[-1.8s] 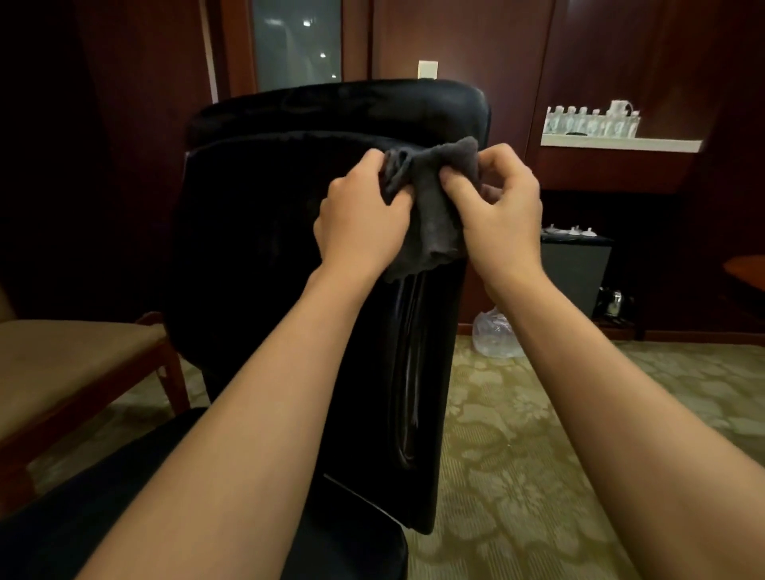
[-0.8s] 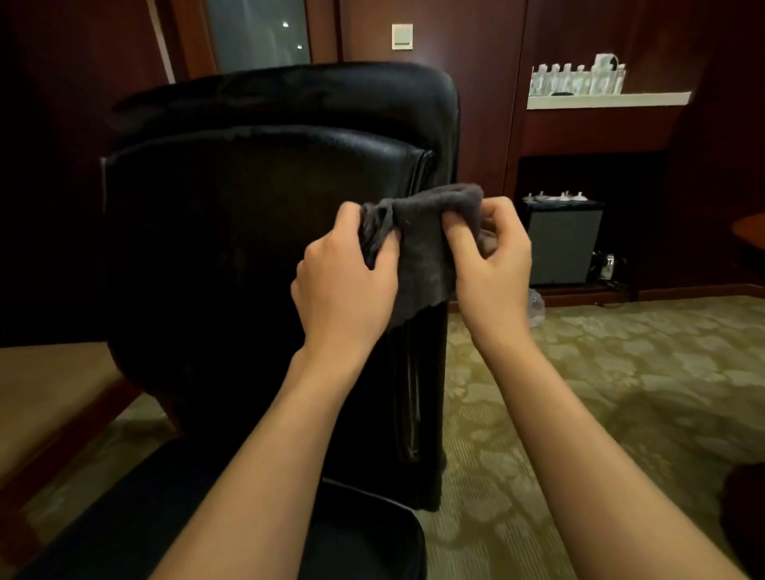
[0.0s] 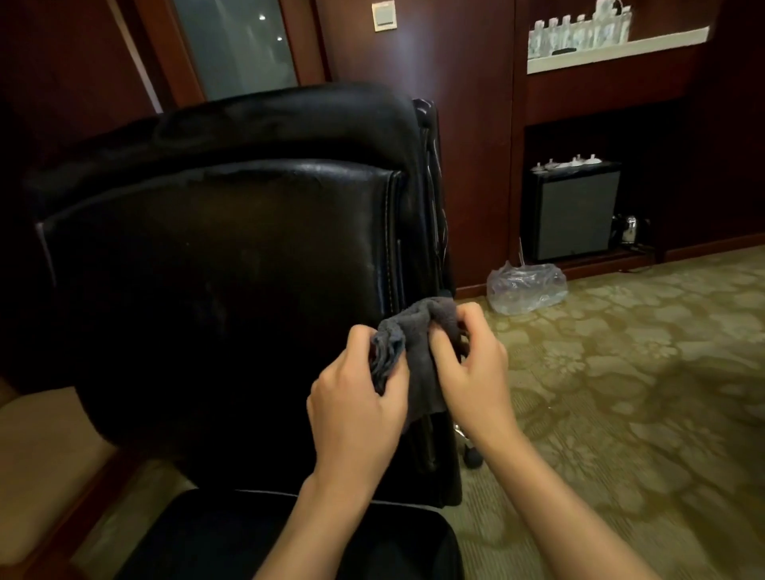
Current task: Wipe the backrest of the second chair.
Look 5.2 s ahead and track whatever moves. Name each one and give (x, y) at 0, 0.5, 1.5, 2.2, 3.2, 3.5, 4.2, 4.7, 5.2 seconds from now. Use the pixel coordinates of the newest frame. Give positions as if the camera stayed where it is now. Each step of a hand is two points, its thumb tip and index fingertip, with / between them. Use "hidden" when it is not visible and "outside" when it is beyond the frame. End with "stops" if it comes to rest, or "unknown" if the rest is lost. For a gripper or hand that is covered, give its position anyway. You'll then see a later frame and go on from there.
dark gray cloth: (416, 349) (405, 296) (440, 501) (471, 543) (444, 454) (442, 521) (424, 491) (413, 450) (419, 461)
left hand: (402, 351)/(390, 358) (389, 286)/(370, 295) (429, 508)/(419, 502) (458, 560)/(443, 572) (418, 468)/(413, 482) (418, 515)/(414, 521) (403, 501)/(399, 491) (400, 467)/(399, 469) (411, 465)/(405, 467)
right hand: (434, 327)/(436, 333) (426, 278)/(430, 274) (457, 482)/(456, 471) (501, 510)/(495, 495) (462, 421)/(456, 412) (470, 520)/(474, 514) (446, 489)/(453, 483) (430, 431)/(436, 432) (445, 446)/(440, 433)

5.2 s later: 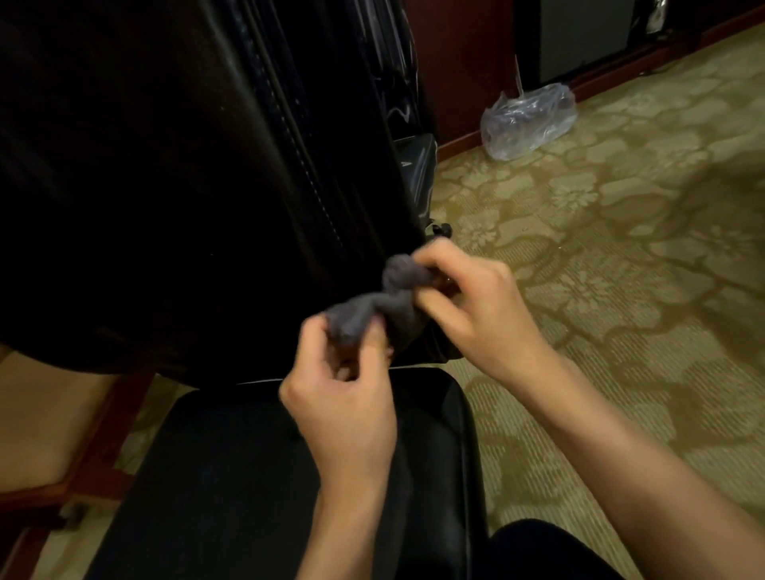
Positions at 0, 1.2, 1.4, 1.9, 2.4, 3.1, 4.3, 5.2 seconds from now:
dark gray cloth: (385, 306) (431, 358) (438, 369) (437, 362) (430, 360) (427, 335) (343, 253) (229, 99)
left hand: (372, 311)/(365, 315) (416, 372)/(416, 379) (422, 372)/(423, 390) (429, 365)/(428, 380) (409, 357)/(408, 375) (406, 360)/(411, 366) (291, 246)/(302, 281) (143, 86)/(148, 141)
right hand: (418, 282)/(413, 271) (456, 346)/(467, 340) (462, 354)/(476, 355) (457, 355)/(467, 352) (448, 341)/(467, 342) (437, 298)/(437, 296) (372, 184)/(380, 196) outside

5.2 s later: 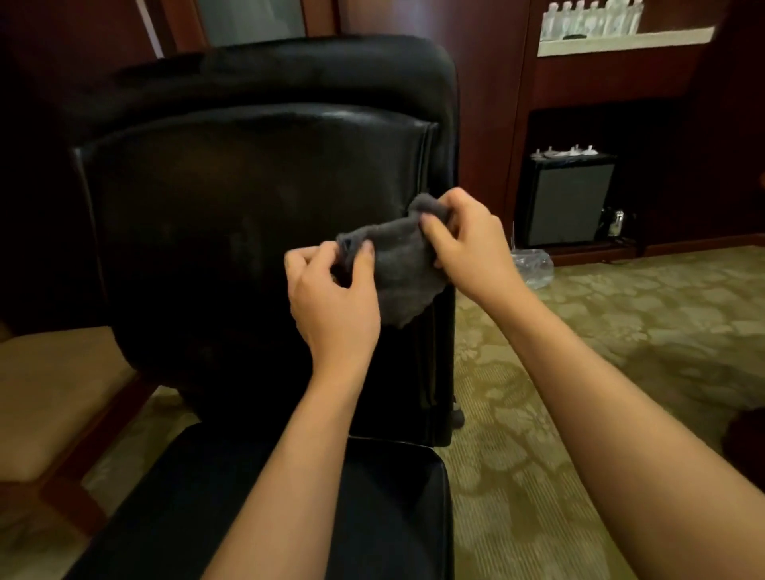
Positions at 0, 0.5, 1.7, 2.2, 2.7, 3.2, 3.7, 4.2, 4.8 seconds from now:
dark gray cloth: (398, 261) (369, 347) (221, 267) (307, 159) (327, 82) (330, 86) (385, 71) (343, 69) (454, 57)
left hand: (363, 246)/(356, 270) (336, 344)/(328, 364) (181, 262)/(188, 278) (266, 134)/(261, 156) (283, 54)/(281, 76) (293, 48)/(294, 65) (350, 24)/(346, 43) (305, 19)/(306, 34) (433, 16)/(425, 26)
right hand: (422, 216)/(433, 226) (408, 328)/(404, 335) (243, 242)/(259, 251) (335, 126)/(351, 138) (352, 61)/(360, 80) (336, 71)/(338, 104) (374, 58)/(376, 75) (334, 66)/(341, 68) (444, 69)/(455, 71)

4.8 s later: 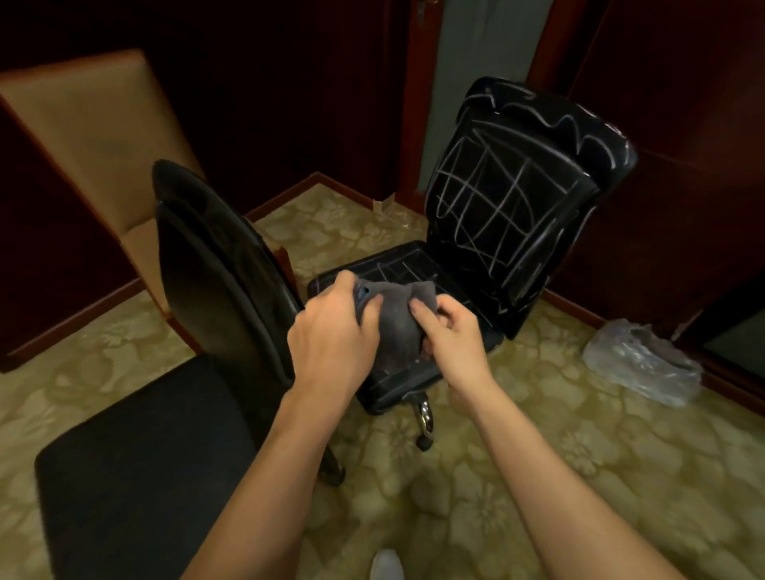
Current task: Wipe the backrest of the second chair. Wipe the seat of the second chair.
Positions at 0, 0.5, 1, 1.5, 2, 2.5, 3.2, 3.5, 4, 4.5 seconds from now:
dark gray cloth: (397, 321) (432, 390) (411, 400) (391, 408) (393, 403) (399, 398) (393, 394) (402, 389) (384, 396) (380, 395)
left hand: (376, 289)/(362, 294) (410, 381)/(412, 389) (398, 413)/(398, 406) (380, 416)/(379, 411) (386, 409)/(381, 411) (387, 402)/(382, 402) (382, 397)/(378, 396) (389, 393)/(385, 391) (371, 402)/(365, 396) (370, 397)/(366, 398)
right hand: (414, 302)/(414, 318) (457, 371)/(452, 377) (431, 391)/(433, 393) (405, 405)/(406, 401) (402, 398)/(406, 398) (409, 394)/(413, 395) (404, 390)/(410, 391) (412, 385)/(417, 387) (397, 394)/(401, 394) (394, 394)/(398, 396)

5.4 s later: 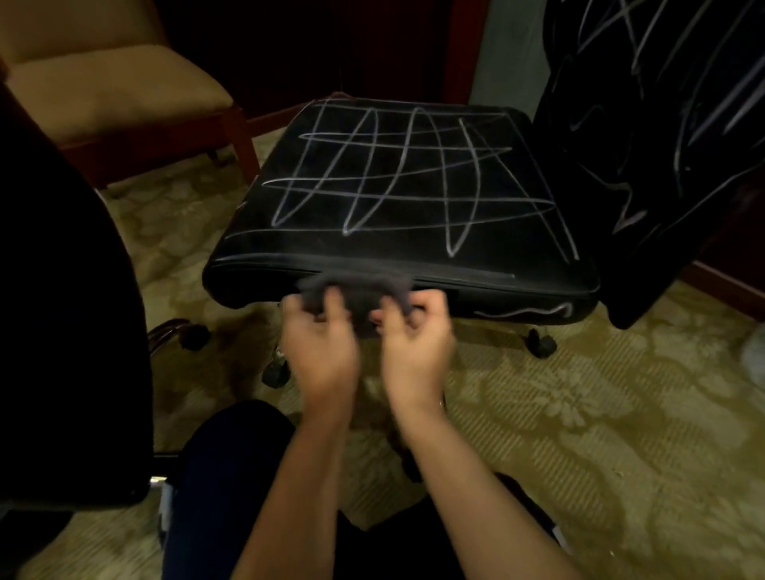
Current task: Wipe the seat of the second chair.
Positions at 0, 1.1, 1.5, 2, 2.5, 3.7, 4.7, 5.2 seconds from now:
dark gray cloth: (359, 295) (499, 323) (461, 317) (385, 291) (578, 338) (486, 276) (362, 306) (343, 261)
black office chair with chalk marks: (538, 191) (542, 206) (546, 199) (548, 203) (551, 199) (600, 97) (568, 88) (653, 36)
left hand: (331, 288)/(324, 292) (471, 310)/(461, 316) (433, 303)/(427, 310) (358, 286)/(359, 289) (544, 321)/(533, 329) (479, 295)/(459, 275) (321, 304)/(317, 291) (303, 245)/(297, 237)
right hand: (389, 299)/(398, 298) (530, 331)/(538, 339) (492, 328)/(501, 331) (418, 301)/(427, 310) (631, 341)/(632, 344) (520, 274)/(529, 259) (395, 293)/(408, 293) (379, 241)/(397, 244)

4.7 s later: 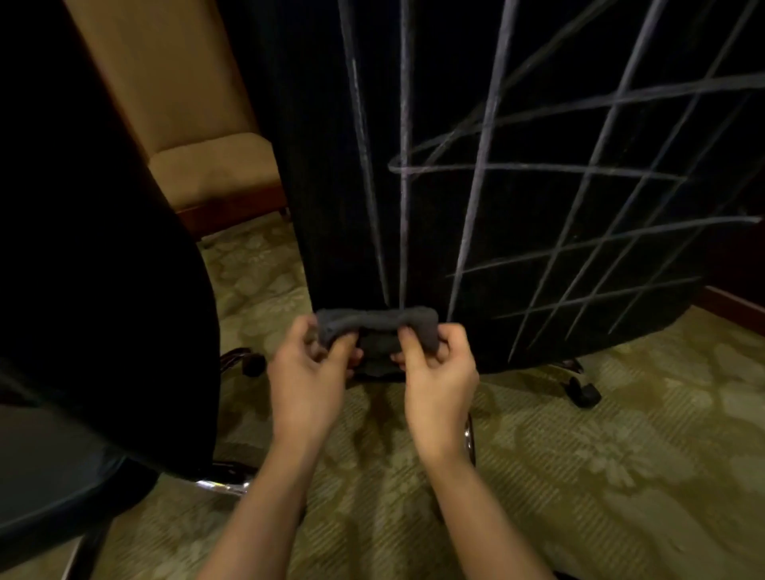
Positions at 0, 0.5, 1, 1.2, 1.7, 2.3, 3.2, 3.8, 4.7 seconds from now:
dark gray cloth: (378, 332) (361, 296) (390, 344) (390, 358) (385, 282) (371, 300) (321, 157) (313, 107) hidden
left hand: (347, 330)/(343, 319) (333, 284)/(328, 278) (360, 344)/(351, 335) (362, 356)/(353, 360) (358, 281)/(354, 281) (343, 291)/(331, 294) (289, 147)/(282, 177) (278, 71)/(282, 93) unknown
right hand: (405, 324)/(415, 324) (390, 282)/(404, 285) (417, 339)/(428, 340) (415, 356)/(424, 359) (418, 259)/(430, 268) (402, 288)/(405, 297) (354, 114)/(351, 137) (345, 74)/(353, 93) unknown

